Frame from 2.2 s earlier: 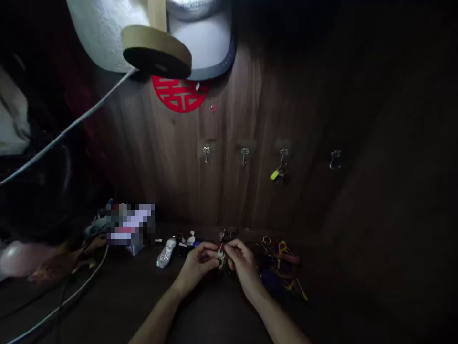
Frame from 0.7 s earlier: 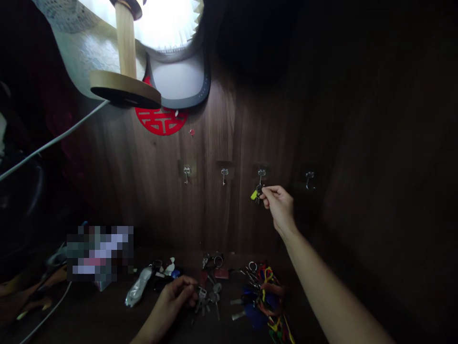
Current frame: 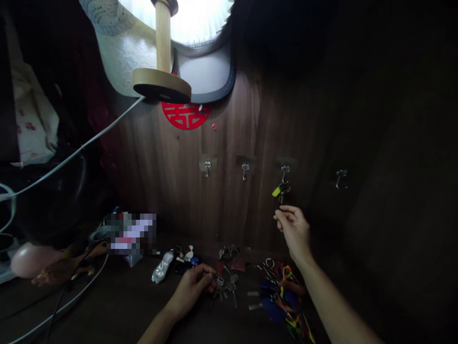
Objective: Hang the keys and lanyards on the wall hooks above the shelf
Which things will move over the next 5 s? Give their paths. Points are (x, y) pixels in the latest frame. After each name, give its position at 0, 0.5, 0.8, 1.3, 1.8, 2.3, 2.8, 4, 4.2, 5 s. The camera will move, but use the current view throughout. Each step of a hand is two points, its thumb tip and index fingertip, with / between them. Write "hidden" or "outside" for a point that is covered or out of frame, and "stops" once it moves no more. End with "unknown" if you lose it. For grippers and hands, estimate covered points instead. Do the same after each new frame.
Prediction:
bunch of silver keys: (233, 287) (233, 287) (233, 287) (233, 287) (233, 287) (233, 287) (232, 285) (233, 295) stops
long silver keys on a ring: (220, 290) (220, 290) (220, 290) (220, 290) (220, 290) (220, 290) (223, 302) (214, 309) stops
red tag on a dark cord: (220, 269) (220, 269) (220, 269) (220, 269) (220, 269) (220, 269) (219, 267) (211, 286) stops
left hand: (216, 274)/(216, 277) (211, 270)/(214, 274) (199, 257)/(201, 259) (191, 252)/(191, 250) (206, 273)/(213, 265) (201, 279)/(211, 281) (218, 291)/(224, 272) (203, 268)/(206, 274) (202, 270)/(204, 263) (206, 272)/(210, 273)
right hand: (276, 210)/(281, 209) (243, 244)/(245, 241) (228, 256)/(227, 252) (234, 268)/(226, 265) (245, 266)/(235, 260) (248, 273)/(235, 266) (243, 278)/(229, 279) (241, 285)/(232, 292) (240, 284)/(231, 290) (242, 286)/(237, 291)

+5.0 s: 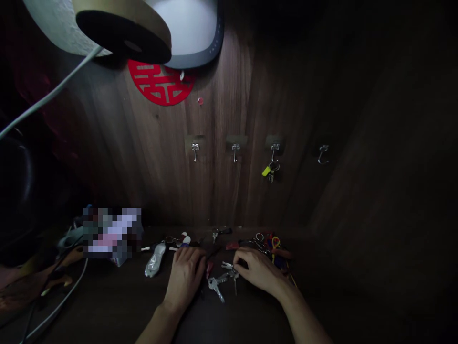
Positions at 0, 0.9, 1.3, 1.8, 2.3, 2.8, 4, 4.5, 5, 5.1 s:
bunch of silver keys: (232, 273) (217, 271) (210, 270) (210, 267) (211, 266) (249, 232) (277, 174) stops
left hand: (204, 258)/(208, 258) (214, 262)/(216, 261) (211, 255)/(208, 268) (208, 252)/(213, 263) (207, 248)/(210, 265) (200, 246)/(201, 258) (205, 247)/(204, 260) (200, 245)/(201, 255) (184, 242)/(192, 248) (180, 241)/(189, 247)
right hand: (239, 263)/(235, 269) (218, 261)/(215, 260) (218, 263)/(213, 256) (220, 259)/(211, 249) (224, 256)/(219, 258) (251, 218)/(252, 225) (284, 166)/(281, 169) (274, 200)/(272, 197) (231, 250)/(224, 251) (224, 263)/(216, 266)

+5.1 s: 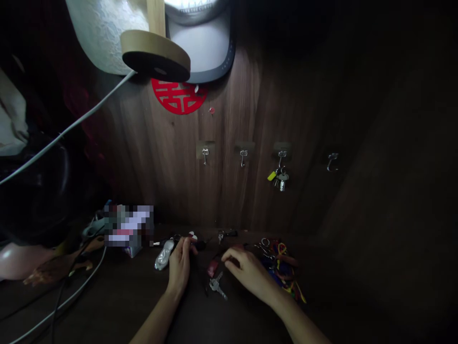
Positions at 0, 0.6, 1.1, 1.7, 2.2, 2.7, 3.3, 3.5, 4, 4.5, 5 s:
ring of silver keys: (215, 282) hidden hidden (220, 256) (219, 256) (217, 257) (216, 253) (215, 253) (219, 262) (217, 256) (218, 255)
left hand: (188, 237)/(196, 244) (184, 237)/(192, 242) (190, 241)/(197, 246) (217, 260)/(220, 253) (217, 256)/(217, 253) (210, 250)/(213, 253) (211, 248)/(215, 256) (210, 248)/(214, 253) (215, 257)/(217, 257) (212, 253)/(214, 256) (214, 259)/(216, 260)
right hand: (228, 261)/(221, 264) (203, 291)/(201, 273) (208, 274)/(206, 278) (223, 248)/(222, 252) (222, 249)/(220, 246) (223, 251)/(226, 240) (224, 250)/(222, 251) (223, 252)/(222, 255) (220, 254)/(217, 253) (224, 252)/(220, 251) (225, 255)/(216, 252)

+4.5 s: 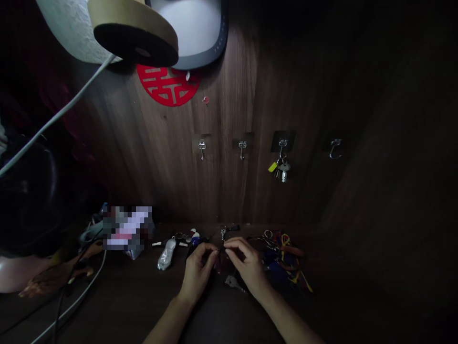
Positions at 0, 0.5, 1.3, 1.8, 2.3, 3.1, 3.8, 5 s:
ring of silver keys: (221, 253) (222, 252) (223, 250) (252, 233) (285, 171) (285, 173) (281, 173) (281, 173)
long silver keys on a ring: (234, 283) (234, 283) (234, 283) (234, 283) (234, 283) (234, 283) (234, 283) (230, 271)
left hand: (216, 251)/(218, 254) (218, 257)/(221, 258) (215, 248)/(218, 251) (213, 246)/(213, 245) (217, 249)/(217, 250) (217, 248)/(219, 252) (210, 248)/(213, 247) (213, 252)/(217, 251)
right hand: (228, 249)/(224, 249) (230, 252)/(220, 250) (230, 246)/(228, 253) (253, 226)/(251, 232) (298, 165)/(295, 171) (288, 162)/(289, 173) (255, 220)/(256, 226) (230, 261)/(231, 267)

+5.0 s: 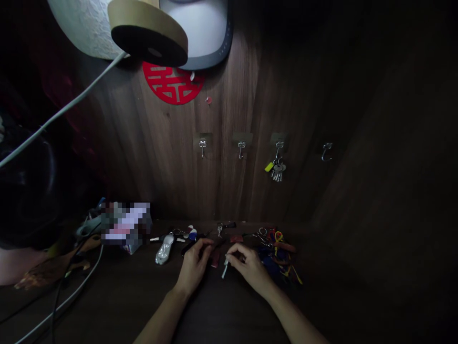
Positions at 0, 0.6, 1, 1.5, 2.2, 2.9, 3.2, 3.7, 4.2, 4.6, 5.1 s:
long silver keys on a ring: (226, 265) (222, 258) (219, 252) (218, 253) (219, 253) (222, 252) (222, 250) (231, 247) (291, 187) (291, 167) (281, 168)
left hand: (211, 246)/(214, 245) (224, 259)/(225, 251) (221, 252)/(222, 247) (220, 248)/(221, 247) (220, 249)/(220, 246) (221, 250)/(220, 258) (223, 252)/(221, 260) (220, 248)/(220, 260) (221, 245)/(221, 259) stops
right hand: (227, 254)/(228, 260) (224, 249)/(225, 254) (222, 255)/(223, 244) (228, 247)/(227, 244) (226, 250)/(225, 256) (230, 245)/(224, 250) (227, 250)/(222, 248) (237, 242)/(234, 247) (297, 178)/(294, 182) (293, 151)/(293, 157) (286, 152)/(284, 158)

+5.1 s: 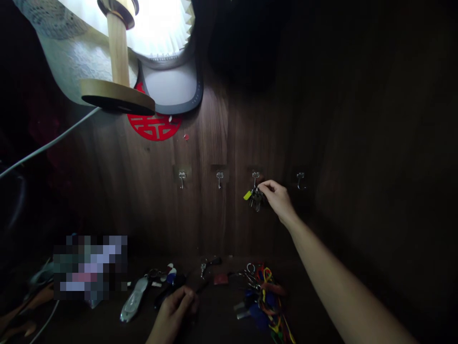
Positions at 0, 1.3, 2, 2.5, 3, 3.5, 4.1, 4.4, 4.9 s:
keychain with silver and black fobs: (146, 292) (146, 292) (158, 287) (168, 297) (160, 301) (148, 306) stops
small keys with black fob: (210, 264) (210, 264) (210, 264) (210, 264) (210, 264) (210, 264) (216, 259) (217, 259) (229, 271)
left hand: (196, 289)/(195, 310) (135, 279)/(136, 275) (157, 288)/(162, 278) (156, 294)/(168, 281) (135, 288)/(149, 270) (174, 292)/(184, 285) (214, 263)/(220, 257) (218, 263)/(222, 259) (235, 272)/(235, 271)
right hand: (258, 184)/(259, 189) (223, 277)/(222, 273) (223, 290)/(218, 289) (237, 282)/(233, 282) (238, 285)/(233, 285) (246, 283)/(240, 285) (262, 281)/(255, 283) (259, 279)/(252, 282) (245, 289)/(241, 276)

